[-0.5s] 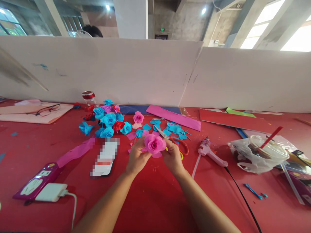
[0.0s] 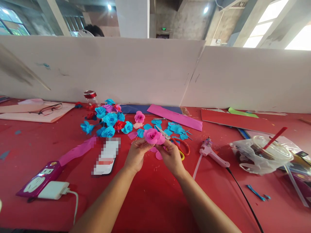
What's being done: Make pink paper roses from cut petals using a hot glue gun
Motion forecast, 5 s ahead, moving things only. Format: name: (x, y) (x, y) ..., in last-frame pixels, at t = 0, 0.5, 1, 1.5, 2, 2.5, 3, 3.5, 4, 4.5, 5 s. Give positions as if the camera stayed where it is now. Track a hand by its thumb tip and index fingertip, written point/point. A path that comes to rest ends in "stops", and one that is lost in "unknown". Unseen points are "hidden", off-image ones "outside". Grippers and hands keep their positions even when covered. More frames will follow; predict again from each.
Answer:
pink paper rose: (153, 137) (153, 132) (152, 133) (151, 136) (142, 129) (140, 129) (141, 128) (149, 132) stops
pink hot glue gun: (209, 151) (209, 151) (209, 151) (209, 151) (209, 151) (209, 151) (209, 151) (208, 149) (215, 138) (172, 148) (173, 147)
left hand: (155, 143)/(156, 139) (155, 137)/(154, 141) (156, 139)/(154, 143) (151, 141)/(148, 147) (147, 135)/(146, 134) (144, 134)/(142, 134) (145, 135)/(144, 134) (150, 138)/(148, 138) (150, 139)/(150, 138) (153, 140)/(152, 141) (155, 140)/(153, 141)
right hand: (156, 144)/(152, 145) (155, 146)/(152, 147) (156, 147)/(155, 147) (155, 144)/(153, 143) (168, 137)/(168, 135) (166, 143)/(164, 140) (164, 145)/(160, 142) (213, 157)/(214, 153) (209, 144)/(212, 142) (166, 152)/(163, 146) (167, 151)/(164, 147)

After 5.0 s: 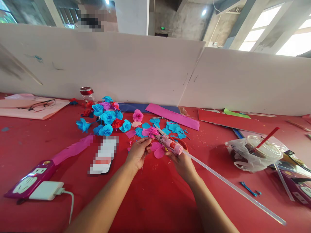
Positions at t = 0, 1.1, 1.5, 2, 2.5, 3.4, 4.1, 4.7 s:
pink paper rose: (149, 132) (142, 127) (128, 121) (122, 119) (135, 120) (151, 129) (155, 130) (157, 132)
pink hot glue gun: (173, 146) (185, 144) (205, 146) (207, 148) stops
pink paper petal: (146, 132) (146, 132) (146, 132) (148, 132) (150, 133) (161, 134) (163, 136) (166, 135)
left hand: (154, 139)/(152, 140) (144, 133)/(143, 133) (131, 128)/(130, 127) (126, 126)/(125, 125) (140, 130)/(140, 129) (153, 137)/(152, 135) (156, 138)/(154, 137) (156, 139)/(155, 136)
right hand: (166, 150)/(163, 146) (182, 149)/(184, 148) (209, 150)/(204, 146) (136, 133)/(137, 133) (151, 132)/(153, 127) (165, 133)/(163, 134) (167, 133)/(164, 141) (170, 132)/(164, 135)

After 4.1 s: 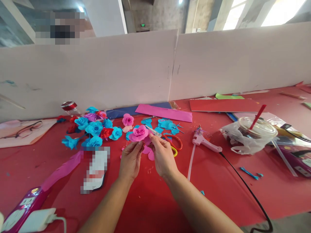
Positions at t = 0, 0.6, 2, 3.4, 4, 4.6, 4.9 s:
left hand: (143, 142)/(141, 141) (143, 143)/(142, 140) (143, 145)/(144, 143) (138, 143)/(139, 140) (142, 144)/(143, 143) (140, 144)/(139, 140) (134, 141)/(135, 140)
right hand: (151, 134)/(149, 144) (153, 133)/(148, 138) (142, 143)/(144, 138) (146, 144)/(141, 138) (144, 141)/(146, 138) (144, 141)/(143, 140) (141, 145)/(140, 145)

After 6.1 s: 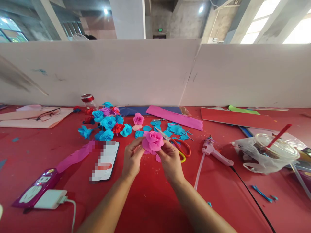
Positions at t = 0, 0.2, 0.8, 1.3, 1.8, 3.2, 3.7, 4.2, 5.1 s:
pink paper rose: (153, 140) (152, 141) (153, 141) (153, 139) (153, 138) (148, 137) (151, 136) (148, 133) (149, 135)
pink hot glue gun: (211, 149) (211, 149) (211, 149) (211, 149) (211, 149) (211, 149) (211, 149) (211, 150) (179, 146)
left hand: (148, 144)/(151, 136) (143, 140)/(150, 136) (151, 146)/(152, 140) (144, 142)/(147, 137) (153, 144)/(153, 142) (151, 143)/(151, 145) (153, 143)/(152, 144) (149, 141)/(148, 140) (151, 142)/(148, 140)
right hand: (153, 147)/(153, 142) (153, 146)/(153, 141) (154, 147)/(153, 147) (155, 146)/(154, 142) (154, 149)/(151, 148) (156, 145)/(155, 141) (158, 143)/(157, 144) (220, 156)/(216, 150) (174, 151)/(171, 150)

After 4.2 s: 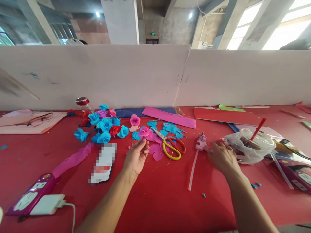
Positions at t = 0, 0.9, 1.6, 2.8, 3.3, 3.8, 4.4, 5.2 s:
pink paper rose: (145, 133) (146, 134) (148, 134) (144, 132) (150, 135) (150, 136) (150, 135) (148, 143)
pink hot glue gun: (204, 145) (174, 142) (173, 142) (201, 143) stops
pink paper petal: hidden hidden hidden (152, 135) (156, 139) (156, 140) (157, 136) (155, 136)
left hand: (146, 140)/(145, 139) (148, 140)/(145, 139) (150, 142)/(147, 141) (147, 142)/(146, 141) (151, 144)/(150, 144) (152, 144)/(151, 144) (151, 143)/(149, 143) (152, 145)/(147, 141)
right hand: (212, 150)/(209, 145) (170, 148)/(167, 147) (167, 149)/(166, 149) (158, 139)/(157, 140) (156, 140)/(156, 141) (157, 141)/(158, 139) (159, 142)/(158, 140) (162, 147)/(157, 142)

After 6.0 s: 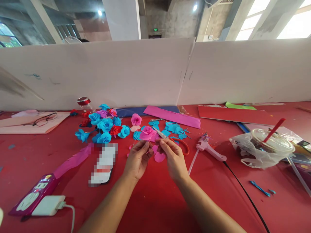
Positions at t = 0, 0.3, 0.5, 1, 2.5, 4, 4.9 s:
pink paper rose: (148, 133) (150, 134) (150, 135) (150, 133) (153, 137) (152, 137) (156, 137)
left hand: (149, 144)/(148, 142) (151, 144)/(150, 142) (151, 143)/(151, 141) (149, 144)/(148, 142) (153, 147)/(152, 145) (153, 148)/(151, 146) (156, 146)/(155, 142)
right hand: (162, 142)/(156, 141) (157, 144)/(154, 140) (157, 144)/(153, 139) (158, 150)/(150, 142) (164, 145)/(161, 141) (169, 144)/(169, 141) (159, 142)/(156, 144)

